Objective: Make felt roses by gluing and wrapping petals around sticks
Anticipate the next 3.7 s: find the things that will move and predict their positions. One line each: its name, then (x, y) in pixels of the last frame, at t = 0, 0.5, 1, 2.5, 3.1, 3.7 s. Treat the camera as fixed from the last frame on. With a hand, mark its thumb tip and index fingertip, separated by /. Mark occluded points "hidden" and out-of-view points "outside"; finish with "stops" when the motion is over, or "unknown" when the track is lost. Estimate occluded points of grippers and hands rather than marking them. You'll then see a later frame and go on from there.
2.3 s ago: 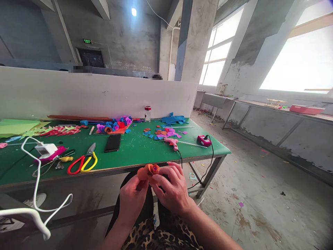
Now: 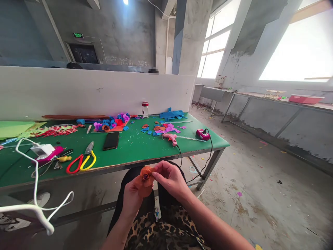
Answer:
orange felt rose: (146, 178) (147, 178) (148, 176) (141, 168) stops
right hand: (151, 174)/(154, 174) (152, 173)/(156, 176) (153, 168)/(154, 174) (151, 177)/(152, 182) (148, 187)/(151, 192) (153, 173)/(153, 176)

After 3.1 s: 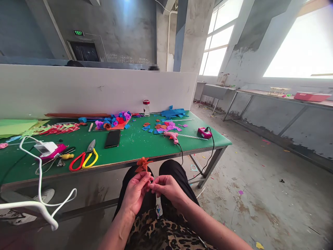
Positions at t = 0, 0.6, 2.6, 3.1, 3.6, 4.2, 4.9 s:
orange felt rose: (143, 165) (144, 165) hidden (109, 113) (95, 114) (104, 116) (104, 116)
right hand: (149, 185)/(152, 190) (154, 171)/(155, 173) (138, 146)/(133, 146) (152, 129)/(150, 130) (153, 133)/(152, 133) (160, 136)/(159, 136) unknown

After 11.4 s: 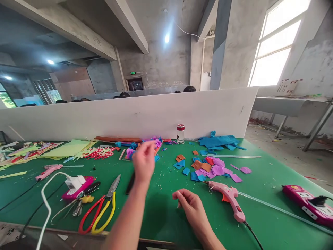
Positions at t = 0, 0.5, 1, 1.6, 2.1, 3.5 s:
thin stem stick: (151, 146) (186, 193) (187, 189) (204, 181) (200, 201) hidden
left hand: (152, 146)/(155, 141) (194, 193)/(189, 179) (190, 188)/(190, 186) (196, 188)/(193, 181) (205, 201)/(200, 191) (175, 175)/(175, 173)
right hand: (176, 190)/(175, 199) (187, 195)/(189, 196) (188, 187)/(190, 194) (204, 175)/(203, 189) (200, 205)/(202, 205) (200, 239)/outside

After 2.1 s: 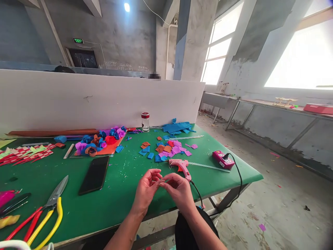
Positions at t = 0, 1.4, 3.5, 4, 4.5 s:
left hand: (164, 179)/(160, 172) (136, 164)/(137, 161) (182, 145)/(192, 144) (172, 142)/(176, 143) (170, 147)/(172, 147)
right hand: (160, 184)/(162, 183) (160, 211)/(165, 217) unknown

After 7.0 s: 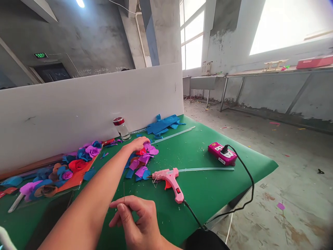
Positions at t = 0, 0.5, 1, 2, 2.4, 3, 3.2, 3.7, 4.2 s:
thin stem stick: (124, 197) (119, 207) (117, 203) (118, 203) (97, 238) (121, 200) (122, 195) (116, 185) (111, 199)
left hand: (142, 148)/(150, 145) (120, 160)/(122, 156) (119, 184)/(135, 185) unknown
right hand: (121, 205)/(107, 209) (115, 213)/(102, 218) (114, 214)/(102, 219) (116, 212)/(104, 216) outside (111, 207)/(111, 209) (114, 203)/(115, 204) (106, 193)/(109, 193) (106, 205)/(111, 205)

